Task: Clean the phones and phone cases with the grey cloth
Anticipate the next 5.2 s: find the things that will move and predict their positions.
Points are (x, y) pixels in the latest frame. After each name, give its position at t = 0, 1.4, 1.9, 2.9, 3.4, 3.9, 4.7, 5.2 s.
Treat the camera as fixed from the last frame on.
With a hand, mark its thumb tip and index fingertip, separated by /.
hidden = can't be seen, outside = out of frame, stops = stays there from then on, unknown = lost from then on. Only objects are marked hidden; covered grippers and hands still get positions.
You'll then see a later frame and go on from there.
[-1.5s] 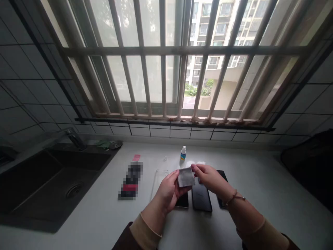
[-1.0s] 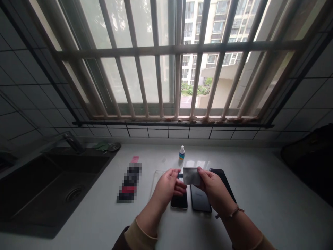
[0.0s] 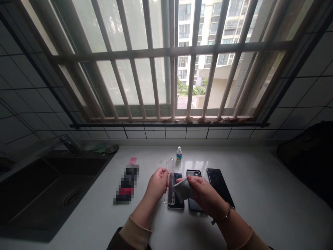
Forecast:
grey cleaning cloth: (183, 189) (187, 172) (186, 172) (171, 197) (173, 199) (188, 182) (193, 183) (188, 182)
clear phone case: (170, 182) (188, 196) (186, 197) (174, 185) (176, 185) (177, 186) (179, 190) (176, 187)
left hand: (170, 172)/(169, 175) (180, 175)/(191, 175) (181, 175)/(192, 177) (166, 169)/(175, 167) (168, 169)/(176, 168) stops
right hand: (188, 176)/(178, 182) (187, 178)/(183, 177) (188, 177)/(183, 175) (173, 201)/(171, 204) (174, 201)/(176, 205) (190, 174)/(189, 184) (192, 170)/(190, 177) (187, 185)/(190, 185)

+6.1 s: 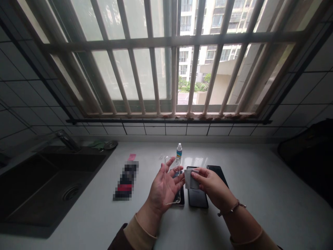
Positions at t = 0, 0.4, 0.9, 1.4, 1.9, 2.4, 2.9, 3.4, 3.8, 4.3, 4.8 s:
grey cleaning cloth: (191, 179) (193, 178) (190, 177) (188, 177) (199, 165) (181, 177) (172, 195) (191, 176) (184, 173) (182, 175) (179, 185)
clear phone case: (174, 181) (175, 182) (174, 181) (173, 181) (182, 187) (183, 190) (172, 182) (177, 183) (187, 193) (182, 187) (172, 178)
left hand: (165, 163)/(174, 158) (168, 164)/(178, 160) (167, 163)/(177, 160) (167, 163)/(175, 159) (172, 166)/(182, 166) (176, 170)/(185, 165) (165, 165)/(169, 161) (170, 165)/(178, 161) (183, 174)/(190, 172) (179, 171)/(184, 169) (164, 163)/(170, 162)
right hand: (191, 173)/(190, 173) (191, 171)/(192, 174) (190, 171)/(192, 173) (190, 173)/(190, 173) (201, 165)/(198, 163) (185, 184)/(174, 179) (177, 199)/(171, 202) (195, 170)/(189, 174) (189, 178)/(182, 172) (188, 180)/(180, 176) (183, 188)/(179, 192)

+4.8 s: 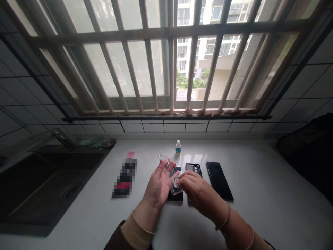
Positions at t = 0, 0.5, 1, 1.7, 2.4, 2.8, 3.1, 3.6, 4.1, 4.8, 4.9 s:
grey cleaning cloth: (177, 182) (176, 192) (194, 168) (186, 169) (178, 173) (172, 181) (169, 188) (178, 181) (193, 169) (193, 167) (192, 166)
clear phone case: (170, 175) (171, 177) (181, 186) (179, 190) (174, 202) (175, 191) (169, 176) (178, 179) (187, 177) (185, 180) (185, 184)
left hand: (162, 161)/(168, 160) (166, 162)/(171, 160) (188, 183)/(185, 171) (188, 179)/(186, 175) (183, 176)/(184, 177) (172, 166)/(173, 166) (163, 165)/(163, 164) (173, 166)/(175, 162) (184, 184)/(179, 161) (187, 188)/(182, 170) (191, 194)/(185, 171)
right hand: (181, 185)/(177, 190) (178, 187)/(175, 195) (198, 162)/(191, 166) (192, 171)/(185, 167) (186, 182)/(177, 174) (182, 192)/(172, 185) (180, 198)/(169, 193) (189, 190)/(180, 182) (199, 172)/(195, 165) (197, 169)/(194, 164) (197, 168)/(193, 164)

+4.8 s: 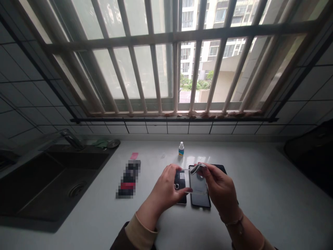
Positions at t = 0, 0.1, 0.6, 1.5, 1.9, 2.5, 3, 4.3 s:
grey cleaning cloth: (197, 169) (195, 168) (192, 166) (189, 167) (188, 166) (173, 186) (190, 175) (194, 174)
clear phone case: (188, 181) (189, 185) (187, 177) (189, 182) (188, 191) (173, 175) (162, 168) (187, 176)
left hand: (191, 190)/(185, 172) (194, 196)/(189, 172) (192, 187)/(184, 169) (195, 189)/(186, 174) (190, 178)/(191, 177) (171, 164)/(178, 170) (155, 159)/(165, 159) (194, 190)/(184, 167)
right hand: (201, 170)/(197, 166) (201, 170)/(197, 165) (199, 170)/(194, 163) (198, 175)/(191, 167) (195, 178)/(188, 169) (184, 196)/(175, 193) (193, 172)/(188, 172) (198, 165)/(193, 167)

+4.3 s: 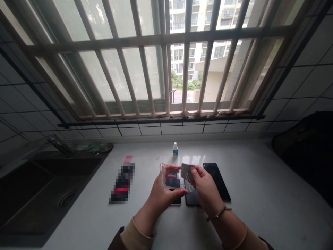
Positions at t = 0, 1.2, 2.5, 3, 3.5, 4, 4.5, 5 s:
grey cleaning cloth: (188, 174) (190, 175) (191, 170) (189, 171) (181, 180) (177, 190) stops
clear phone case: (176, 178) (181, 184) hidden (150, 186) (148, 180) stops
left hand: (187, 191)/(177, 169) (179, 177)/(174, 167) unknown
right hand: (191, 166)/(187, 168) (191, 166)/(187, 166) (194, 164)/(190, 162) (192, 165)/(189, 164) (185, 171)/(181, 173) (181, 179)/(178, 184) (181, 178)/(178, 182) (179, 178)/(175, 184)

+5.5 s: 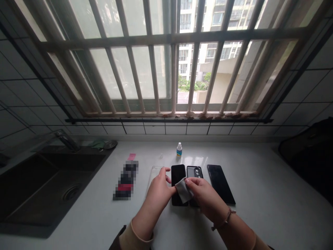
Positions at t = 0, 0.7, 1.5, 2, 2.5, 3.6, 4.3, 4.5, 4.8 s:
grey cleaning cloth: (183, 191) (198, 171) (193, 167) (180, 179) (189, 176) (174, 196) (192, 173) (188, 173) (184, 173)
black smartphone with silver edge: (179, 185) (176, 175) (181, 186) (170, 175) (160, 170) (156, 174) (180, 193) (181, 198) (180, 202)
left hand: (178, 186)/(171, 172) (170, 166)/(182, 169) (174, 168)/(189, 176) (160, 165)/(175, 163) (151, 162)/(159, 158) (147, 167)/(156, 166) (176, 169)/(194, 185) (178, 172)/(196, 192) (175, 172)/(196, 197)
right hand: (183, 178)/(180, 186) (204, 163)/(200, 165) (196, 175)/(191, 167) (186, 185)/(179, 179) (193, 170)/(188, 172) (181, 185)/(173, 189) (196, 167)/(190, 172) (192, 170)/(188, 174) (189, 175)/(183, 174)

